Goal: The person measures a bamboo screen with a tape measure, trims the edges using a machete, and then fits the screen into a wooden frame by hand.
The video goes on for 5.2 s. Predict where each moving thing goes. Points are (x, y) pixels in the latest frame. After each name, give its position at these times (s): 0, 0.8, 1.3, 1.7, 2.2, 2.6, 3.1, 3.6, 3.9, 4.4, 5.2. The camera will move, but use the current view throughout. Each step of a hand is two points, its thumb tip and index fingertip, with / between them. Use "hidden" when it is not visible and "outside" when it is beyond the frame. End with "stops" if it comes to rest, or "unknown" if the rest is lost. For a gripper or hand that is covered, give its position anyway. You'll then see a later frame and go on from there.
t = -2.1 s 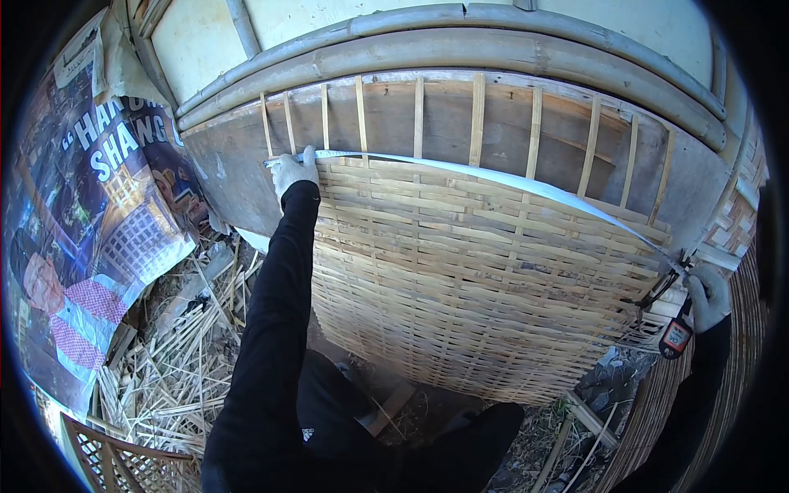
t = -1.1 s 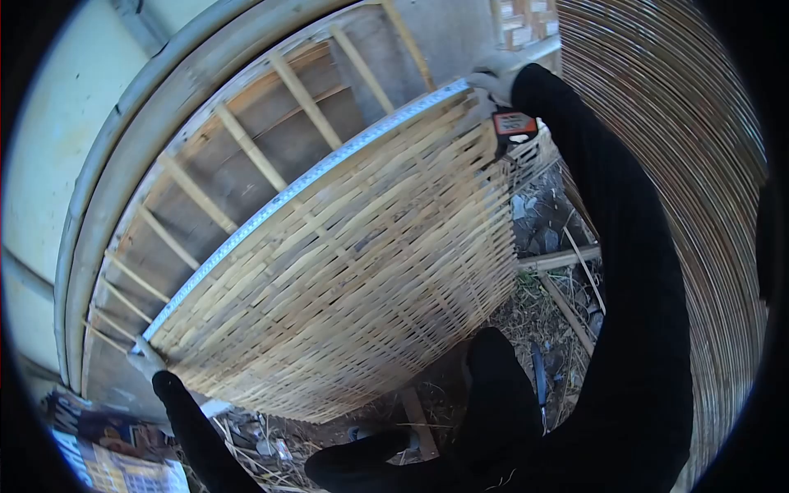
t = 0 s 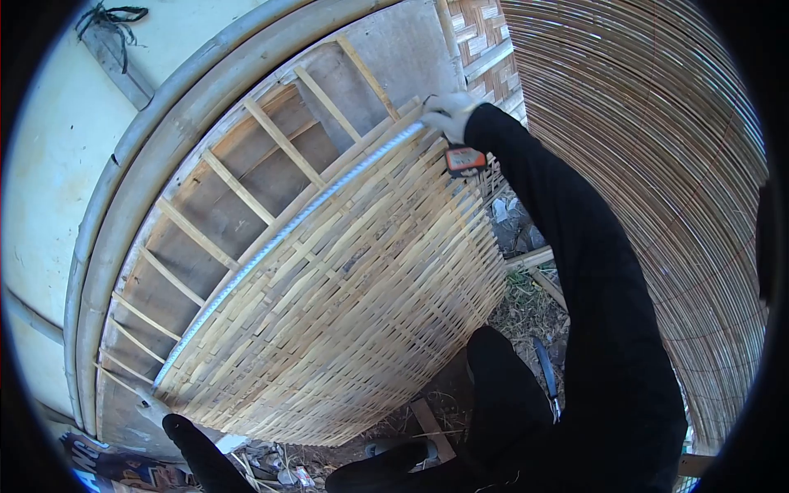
black and orange tape measure: (465, 159) (541, 399) (528, 394) (528, 394) (528, 394) hidden hidden hidden hidden hidden hidden
dark-bladed machete: (546, 371) (546, 371) (549, 365) (543, 363) (540, 360) (557, 358) (406, 423) (115, 413) (102, 411) (120, 424) (140, 438)
left hand: (138, 383)/(137, 399) (323, 458)/(324, 463) (335, 477)/(327, 473) (359, 454)/(351, 460) (365, 443)/(355, 447) (347, 462)/(339, 465) (268, 451)/(268, 450) (250, 431)/(237, 441) (250, 430)/(241, 434) (251, 430)/(244, 434) (253, 436)/(242, 441)
right hand: (427, 119)/(429, 118) (543, 365)/(544, 369) (539, 397)/(539, 395) (540, 392)/(543, 390) (537, 393)/(542, 388) (560, 387)/(565, 374) (582, 372)/(596, 340) (95, 430)/(92, 426) (93, 415)/(90, 409) (104, 434)/(109, 436) (115, 439)/(116, 439)

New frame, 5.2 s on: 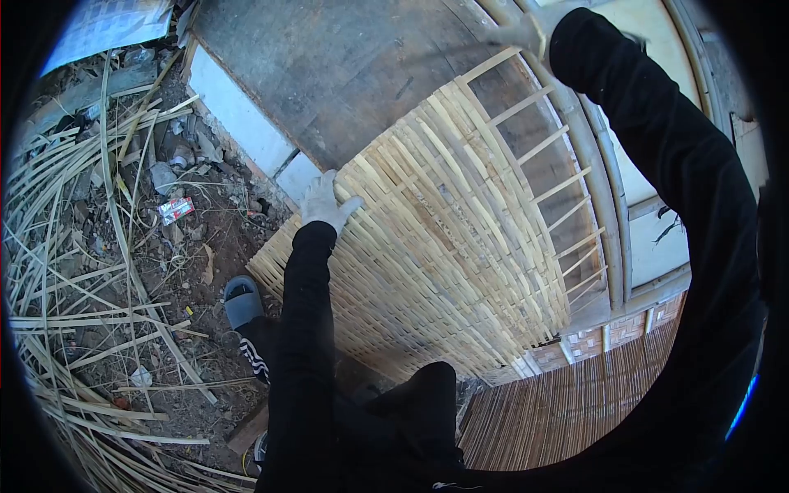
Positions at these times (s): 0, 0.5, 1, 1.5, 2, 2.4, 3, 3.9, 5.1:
woven bamboo screen: (425, 240) (425, 240) (425, 240) (425, 240) (425, 240) (394, 259) (444, 294) (436, 293) (441, 288)
dark-bladed machete: (459, 51) (466, 35) (568, 260) hidden hidden hidden hidden hidden hidden
left hand: (359, 201)/(331, 171) (360, 200)/(332, 171) (361, 203)/(335, 172) (341, 139)/(317, 131) (436, 46)/(406, 52) (431, 46)/(393, 40) (456, 67)/(425, 59) (468, 71)/(437, 63) (459, 209)/(437, 179)
right hand: (513, 33)/(488, 14) (526, 44)/(508, 26) (570, 324)/(570, 311) (404, 458)/(405, 461) (386, 449)/(386, 454) (573, 338)/(576, 339) (576, 315)/(570, 319) (574, 330)/(572, 331) (565, 355)/(574, 362)

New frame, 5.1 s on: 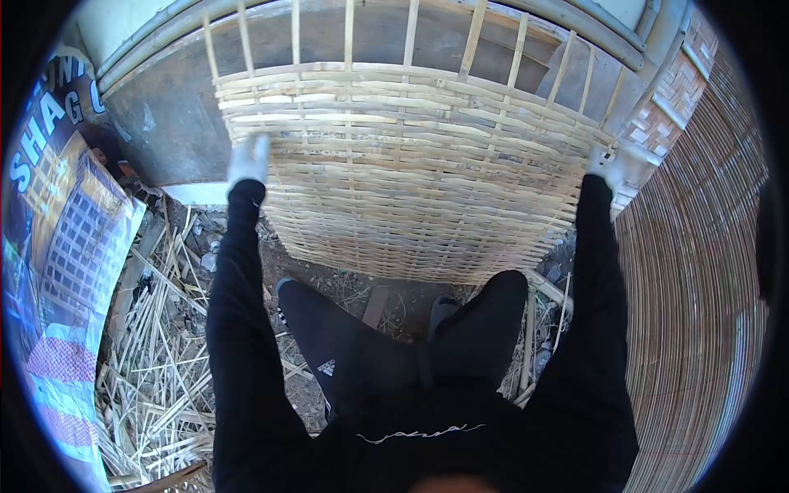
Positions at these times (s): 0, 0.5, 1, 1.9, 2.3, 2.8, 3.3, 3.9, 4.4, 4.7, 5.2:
woven bamboo screen: (413, 173) (407, 167) (407, 167) (372, 161) (397, 111) (424, 127) (448, 137) (442, 142) (433, 152) (435, 150) (432, 168)
left hand: (265, 138)/(251, 135) (382, 323)/(371, 321) (372, 313)/(364, 310) (367, 272)/(361, 277) (337, 260)/(323, 260) (300, 197)/(284, 195) (294, 130)/(276, 134) (272, 104)/(278, 113) (291, 97)/(291, 109) (355, 108)/(323, 101) (381, 139)/(361, 116)
right hand: (593, 145)/(618, 148) (425, 310)/(428, 299) (418, 254)/(421, 240) (363, 79)/(388, 61) outside (601, 142)/(601, 154) (584, 169)/(597, 177) (584, 169)/(597, 175) (573, 166)/(591, 176) (515, 152)/(551, 146) (517, 158)/(546, 151)

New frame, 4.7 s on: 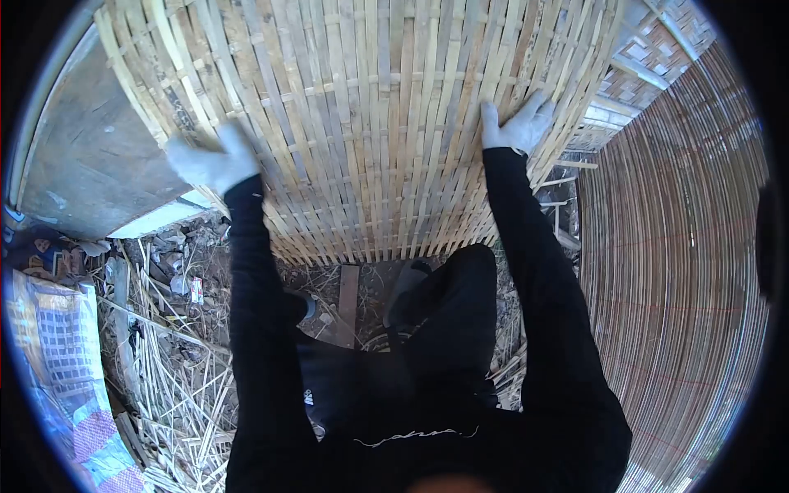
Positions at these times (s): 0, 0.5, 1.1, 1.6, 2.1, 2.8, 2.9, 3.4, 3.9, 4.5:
woven bamboo screen: (370, 117) (370, 140) (371, 111) (370, 93) (377, 97) (377, 97) (377, 97) (384, 82) (374, 50) (411, 42)
left hand: (227, 118)/(182, 130) (286, 135)/(245, 118) (286, 136)/(241, 121) (285, 208)/(251, 176) (335, 310)/(329, 302) (179, 140)/(171, 126) (147, 76)/(135, 66) unknown
right hand: (488, 106)/(541, 94) (490, 112)/(533, 102) (494, 114)/(540, 103) (480, 169)/(516, 135) (447, 255)/(449, 253) (547, 169)/(548, 158) (583, 118)/(587, 108) outside outside unknown

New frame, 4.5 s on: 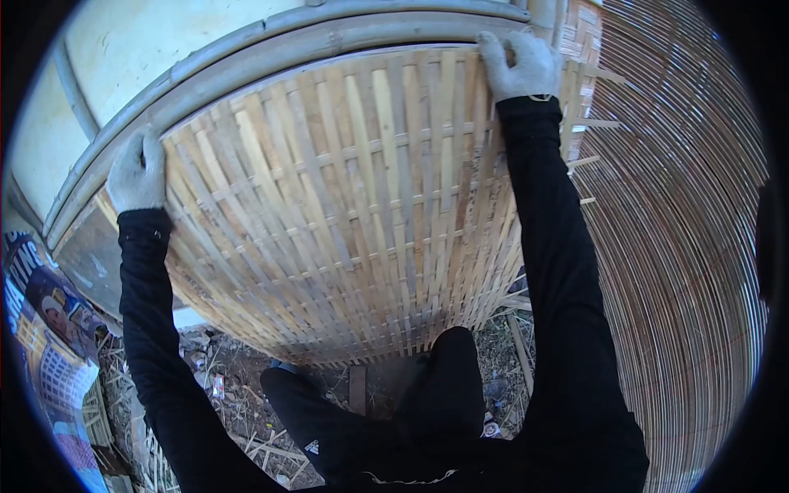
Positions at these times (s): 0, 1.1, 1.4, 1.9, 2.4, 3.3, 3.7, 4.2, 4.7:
woven bamboo screen: (357, 222) (349, 224) (317, 217) (324, 253) (343, 252) (364, 244) (346, 253) (375, 257) (357, 279)
left hand: (155, 132)/(151, 140) (155, 130)/(151, 134) (157, 144)/(155, 145) (88, 194)/(78, 191) (155, 261)/(166, 260) (149, 268)/(152, 267) (148, 271)/(152, 268) (148, 263)/(151, 259) (52, 280)/(43, 277)
right hand: (481, 40)/(507, 54) (495, 44)/(513, 51) (494, 48)/(503, 56) (502, 54)/(517, 63) (493, 48)/(517, 65) (536, 209)/(539, 213) (537, 207)/(528, 204) (557, 226)/(548, 227) (622, 158)/(601, 158)

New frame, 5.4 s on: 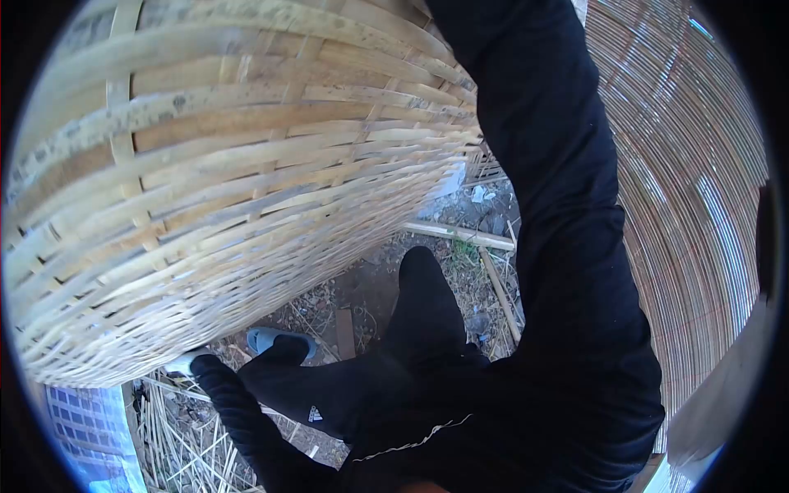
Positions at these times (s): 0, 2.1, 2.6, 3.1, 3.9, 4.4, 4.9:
woven bamboo screen: (234, 185) hidden outside (213, 486) (218, 323) (238, 216) (245, 197)

